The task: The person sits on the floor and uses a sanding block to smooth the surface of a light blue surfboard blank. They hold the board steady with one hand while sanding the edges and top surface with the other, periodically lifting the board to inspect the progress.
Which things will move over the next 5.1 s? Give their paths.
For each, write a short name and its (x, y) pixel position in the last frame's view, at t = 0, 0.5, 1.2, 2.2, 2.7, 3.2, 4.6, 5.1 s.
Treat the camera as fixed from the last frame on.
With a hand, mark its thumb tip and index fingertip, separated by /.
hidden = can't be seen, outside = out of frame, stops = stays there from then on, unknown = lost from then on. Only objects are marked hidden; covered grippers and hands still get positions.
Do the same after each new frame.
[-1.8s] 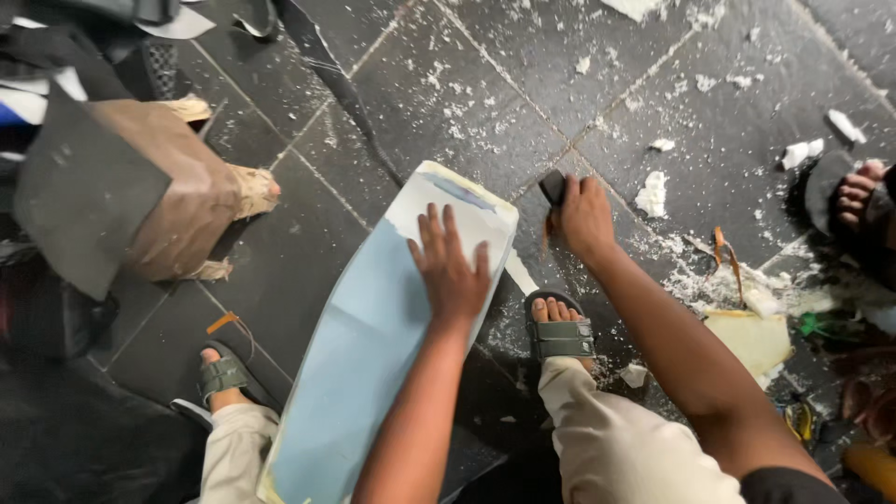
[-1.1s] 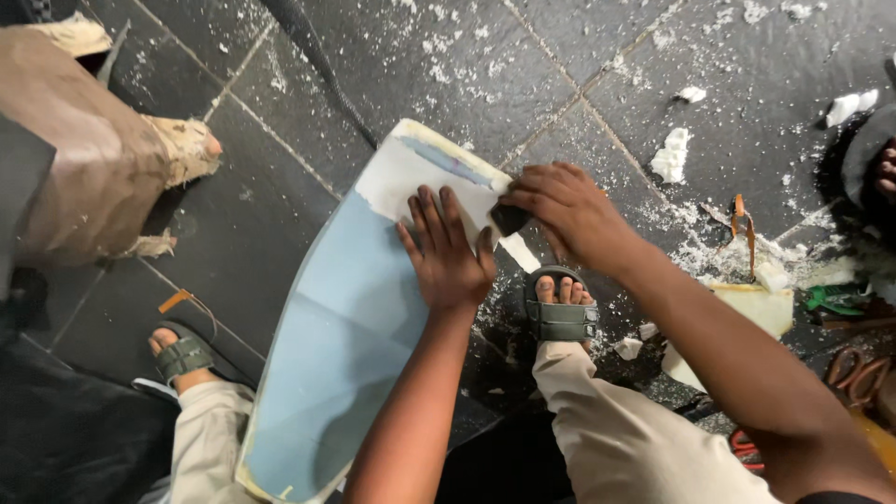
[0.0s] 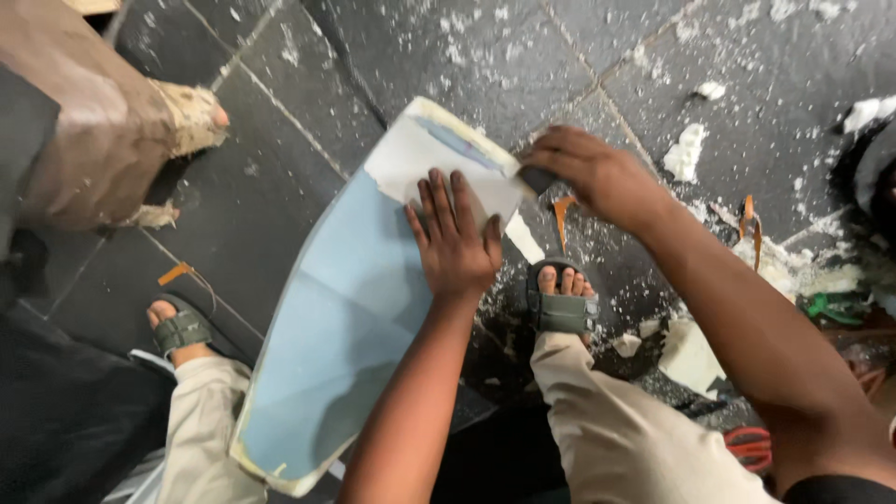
light blue and white foam board: (367, 297) (357, 303) (350, 317) (342, 323) (351, 325) (348, 320) (367, 306) (364, 306)
black sanding block: (538, 176) (537, 179) (535, 186) (522, 233) (536, 203) (534, 161) (543, 167) (549, 190)
right hand: (552, 185)/(530, 163) (546, 189)/(522, 172) (537, 210)/(540, 196) (524, 247)/(529, 232) (533, 225)/(553, 190) (563, 177)/(530, 152) (566, 177)/(534, 159) (569, 208)/(543, 181)

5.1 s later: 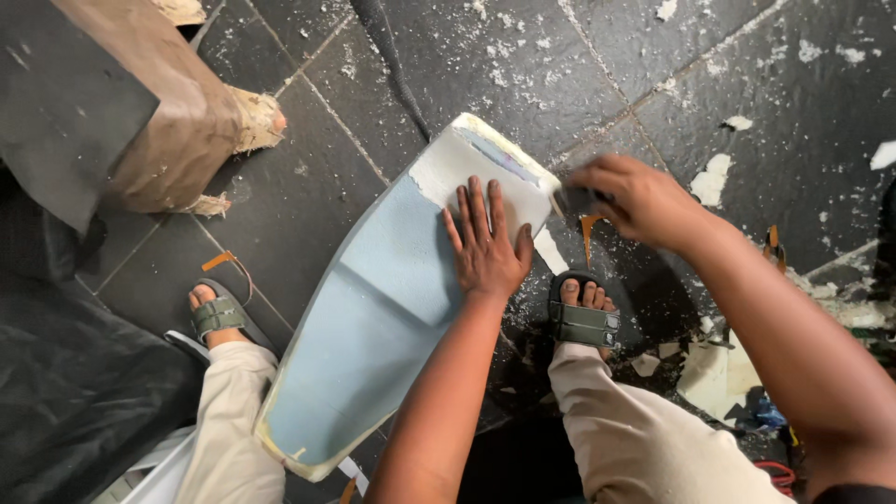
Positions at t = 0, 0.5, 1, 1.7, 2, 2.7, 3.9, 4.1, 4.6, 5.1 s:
light blue and white foam board: (396, 297) (399, 297) (399, 297) (397, 296) (397, 298) (394, 302) (394, 311) (393, 317) (383, 322) (404, 305)
black sanding block: (577, 199) (569, 184) (573, 179) (566, 178) (574, 192) (580, 190) (569, 200) (560, 226) (571, 259) (653, 210)
left hand: (530, 232)/(495, 190) (532, 234)/(497, 192) (530, 232)/(495, 190) (529, 232)/(494, 190) (528, 231)/(494, 192) (527, 232)/(495, 191) (532, 235)/(497, 193) (531, 235)/(496, 194) (497, 247)/(483, 209) (297, 384)/(282, 408)
right hand: (595, 217)/(571, 191) (601, 198)/(557, 176) (603, 187)/(564, 171) (580, 184)/(560, 166) (583, 191)/(567, 189) (587, 206)/(577, 190) (570, 221)/(581, 196) (553, 248)/(561, 226) (568, 287)/(586, 270) (511, 324)/(519, 291)

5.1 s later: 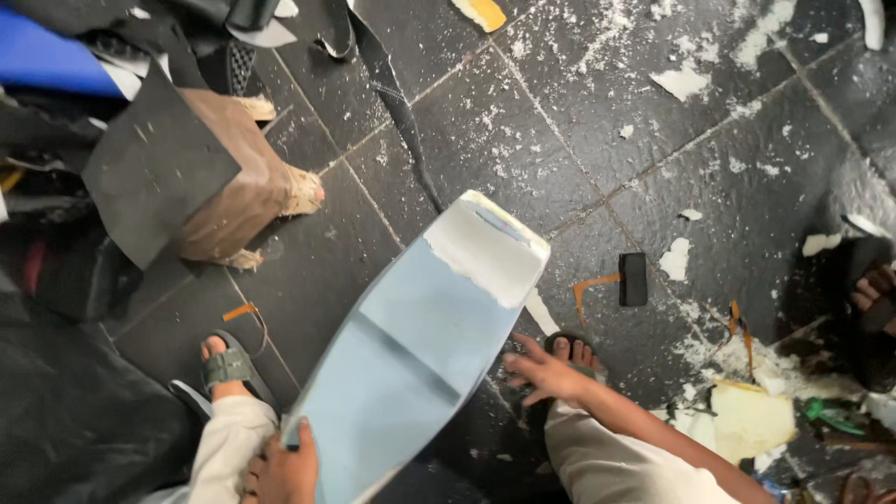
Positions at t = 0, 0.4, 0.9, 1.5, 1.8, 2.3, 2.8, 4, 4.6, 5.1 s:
light blue and white foam board: (409, 357) (430, 310) (433, 233) (429, 279) (431, 347) (418, 357) (412, 363) (406, 366) stops
black sanding block: (633, 279) (633, 279) (633, 279) (633, 279) (633, 279) (625, 237) (518, 234) (521, 245) (508, 257) (510, 262)
left hand: (301, 427)/(281, 454) (393, 453)/(370, 424) (393, 397)/(387, 367) (405, 427)/(381, 400) (371, 488)/(343, 470) (462, 278)/(429, 243) (506, 297)/(468, 255) stops
right hand: (509, 366)/(516, 341) (513, 334)/(523, 315) (544, 320)/(538, 291) (509, 389)/(511, 355) (593, 319)/(600, 302) (626, 260)/(642, 231) (524, 255)/(517, 225) (536, 260)/(518, 248) (507, 276)/(491, 269) (538, 258)/(497, 263)

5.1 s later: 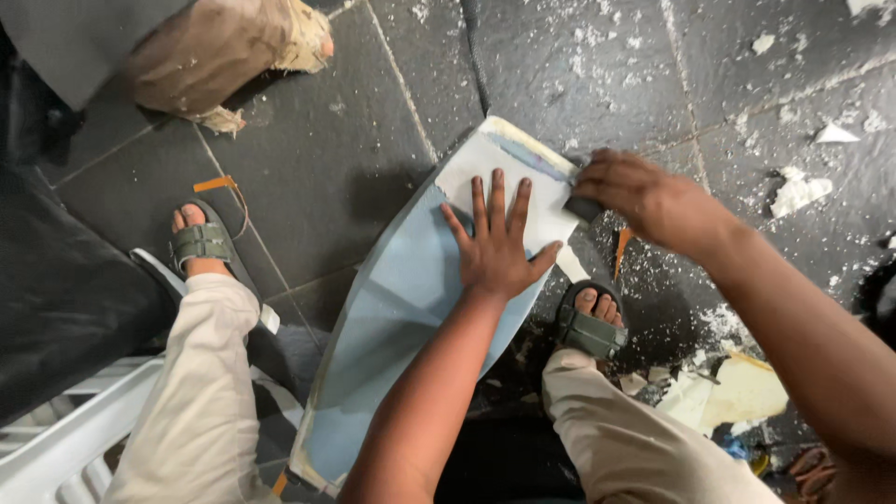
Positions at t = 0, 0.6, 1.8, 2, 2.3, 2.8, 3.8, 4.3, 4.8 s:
light blue and white foam board: (423, 305) (423, 308) (419, 312) (421, 311) (422, 313) (425, 311) (435, 313) (443, 319) (454, 318)
black sanding block: (585, 206) (588, 205) (606, 180) (583, 215) (598, 187) (596, 188) (584, 206) (615, 181) (613, 185)
right hand: (625, 209)/(572, 206) (600, 237)/(598, 206) (609, 213)/(622, 183) (582, 260)/(587, 238) (606, 221)/(616, 194) (602, 220)/(614, 202) (586, 238)/(592, 214) (623, 211)/(629, 184) (599, 222)/(623, 187)

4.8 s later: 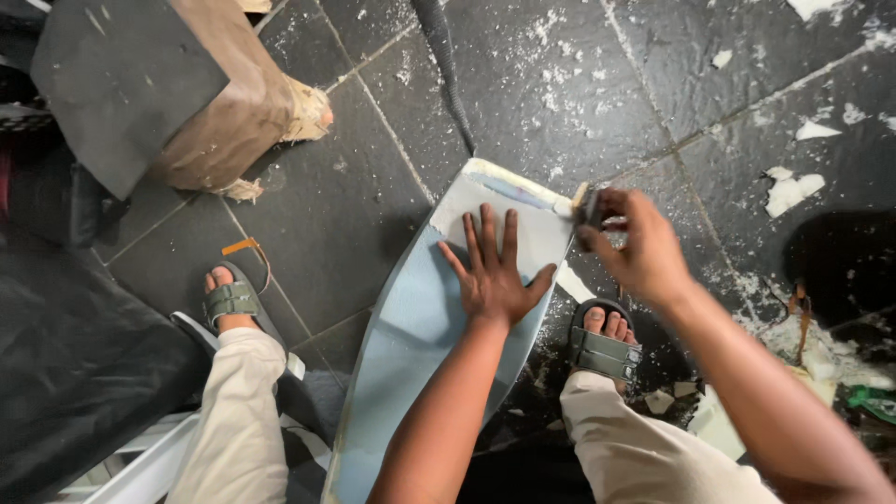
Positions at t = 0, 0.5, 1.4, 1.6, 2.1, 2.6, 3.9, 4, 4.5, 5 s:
light blue and white foam board: (442, 347) (444, 349) (507, 361) (523, 350) (523, 350) (477, 327) (442, 337) (449, 340) (431, 344) (422, 313)
black sanding block: (589, 209) (577, 252) (623, 287) (616, 256) stops
left hand: (559, 275)/(513, 219) (553, 270)/(514, 220) (546, 273)/(524, 223) (570, 266)/(563, 220) (383, 237)/(364, 219) (363, 360)/(389, 362) (380, 356)/(413, 351) (382, 356)/(415, 350) (360, 347)/(411, 333) (355, 351)/(373, 352)
right hand: (583, 244)/(601, 209) (575, 262)/(593, 246) (614, 302)/(635, 307) (655, 270)/(666, 272) (569, 314)/(571, 314) (552, 322)/(535, 326) (604, 278)/(584, 263) (615, 274)/(588, 288) (612, 268)/(597, 253) (531, 347)/(530, 329)

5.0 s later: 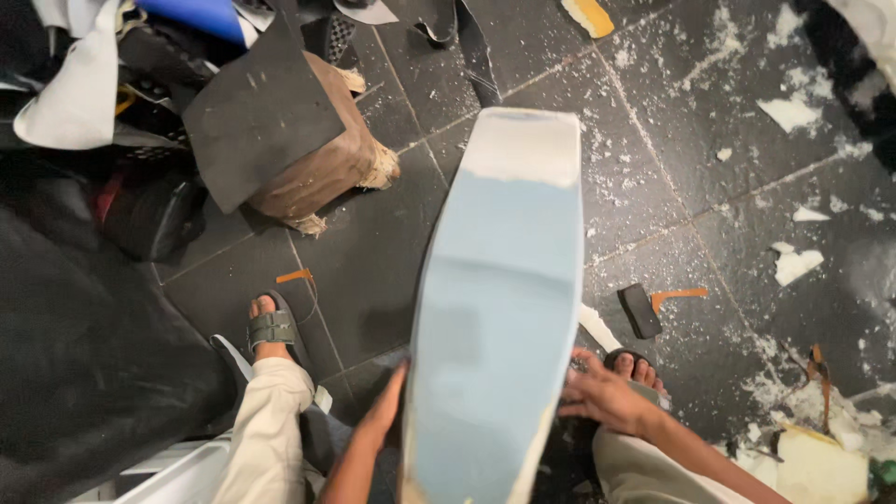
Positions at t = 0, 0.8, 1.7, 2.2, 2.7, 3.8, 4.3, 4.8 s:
light blue and white foam board: (497, 308) (531, 316) (585, 281) (574, 279) (522, 285) (497, 304) (506, 293) (507, 292)
black sanding block: (640, 311) (640, 311) (623, 312) (637, 308) (618, 312) (650, 302) (631, 331) (627, 334)
left hand: (406, 367)/(414, 378) (533, 225)/(496, 198) (577, 207)/(565, 223) (627, 330)/(615, 273) (616, 321)/(605, 269) (618, 330)/(604, 284) (620, 319)/(604, 273) (619, 319)/(603, 272)
right hand: (568, 382)/(565, 367) (576, 310)/(598, 268) (646, 281)/(631, 268) (670, 310)/(656, 280) (638, 308)/(616, 309) (657, 309)/(656, 271) (632, 339)/(633, 309) (629, 342)/(629, 312)

